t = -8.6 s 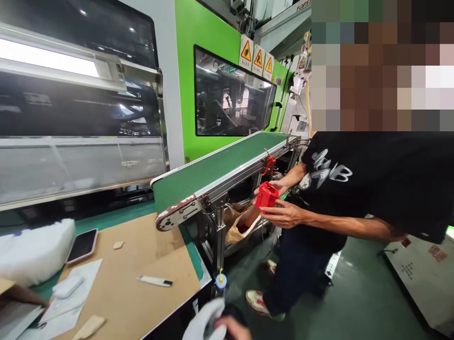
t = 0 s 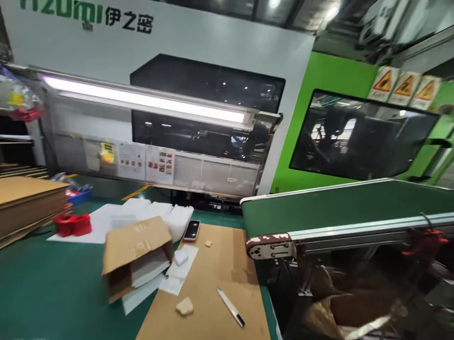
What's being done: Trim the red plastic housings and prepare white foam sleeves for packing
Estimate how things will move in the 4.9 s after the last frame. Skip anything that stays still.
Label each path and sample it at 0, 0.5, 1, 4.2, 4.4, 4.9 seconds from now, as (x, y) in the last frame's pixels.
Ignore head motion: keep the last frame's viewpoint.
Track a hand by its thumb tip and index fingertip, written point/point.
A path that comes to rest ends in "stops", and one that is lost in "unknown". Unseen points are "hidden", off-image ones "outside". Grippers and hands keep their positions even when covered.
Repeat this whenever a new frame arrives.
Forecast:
red plastic housing half: hidden hidden outside (197, 272) stops

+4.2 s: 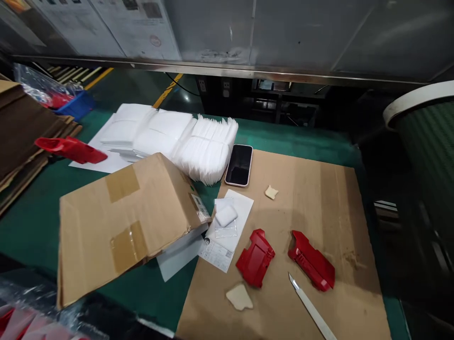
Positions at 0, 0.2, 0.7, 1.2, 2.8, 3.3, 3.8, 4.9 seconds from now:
red plastic housing half: (255, 258) (255, 258) (255, 258) (255, 258) outside outside outside (300, 243)

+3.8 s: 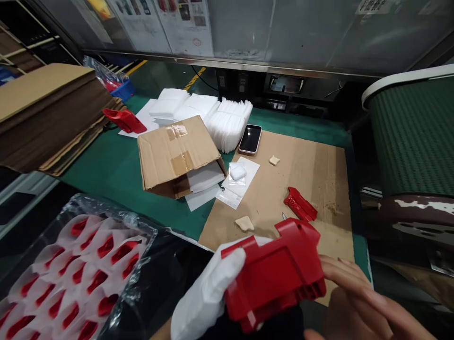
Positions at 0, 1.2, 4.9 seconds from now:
red plastic housing half: (275, 274) (292, 180) (269, 299)
white utility knife: (302, 241) (302, 241) (365, 306)
left hand: (239, 247)/(261, 245) (278, 144)/(283, 167) (236, 290)/(256, 267)
right hand: (299, 309)/(324, 271) (336, 231)/(354, 212) (315, 278)/(331, 294)

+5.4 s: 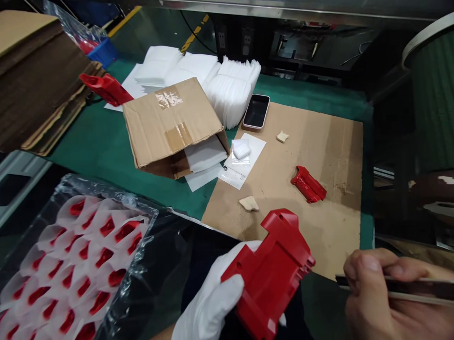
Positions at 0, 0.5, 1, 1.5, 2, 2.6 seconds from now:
red plastic housing half: (271, 272) (282, 272) (277, 265) (287, 265) (264, 252) (272, 257)
white utility knife: (401, 290) (378, 265) (350, 255) (367, 267) (349, 271) (337, 295)
left hand: (235, 271)/(261, 246) (261, 298)/(281, 254) (274, 316)/(275, 249) (284, 292)/(286, 259) (262, 239)/(262, 228) (291, 306)/(286, 237)
right hand: (354, 254)/(402, 275) (332, 253)/(354, 258) (313, 253)/(327, 251) (326, 259)/(343, 264) (290, 265)/(322, 275) (277, 272)/(312, 290)

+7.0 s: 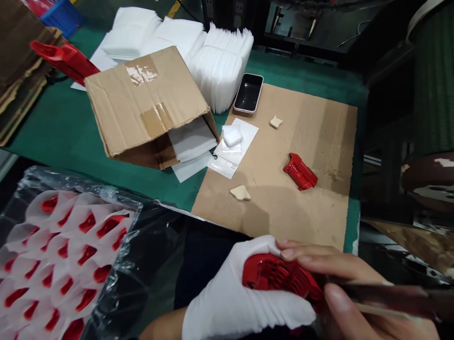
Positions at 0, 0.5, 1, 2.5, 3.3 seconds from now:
red plastic housing half: (280, 278) (276, 277) (280, 274) (272, 267) (248, 236)
white utility knife: (387, 302) (381, 306) (397, 305) (357, 272) (367, 243)
left hand: (338, 325)/(303, 282) (313, 311)/(292, 272) (319, 310)/(297, 272) (312, 309)/(275, 269) (257, 238)/(256, 216)
right hand: (317, 275)/(299, 266) (311, 273)/(301, 274) (308, 264)/(309, 268) (293, 266)/(296, 268) (336, 227)/(324, 224)

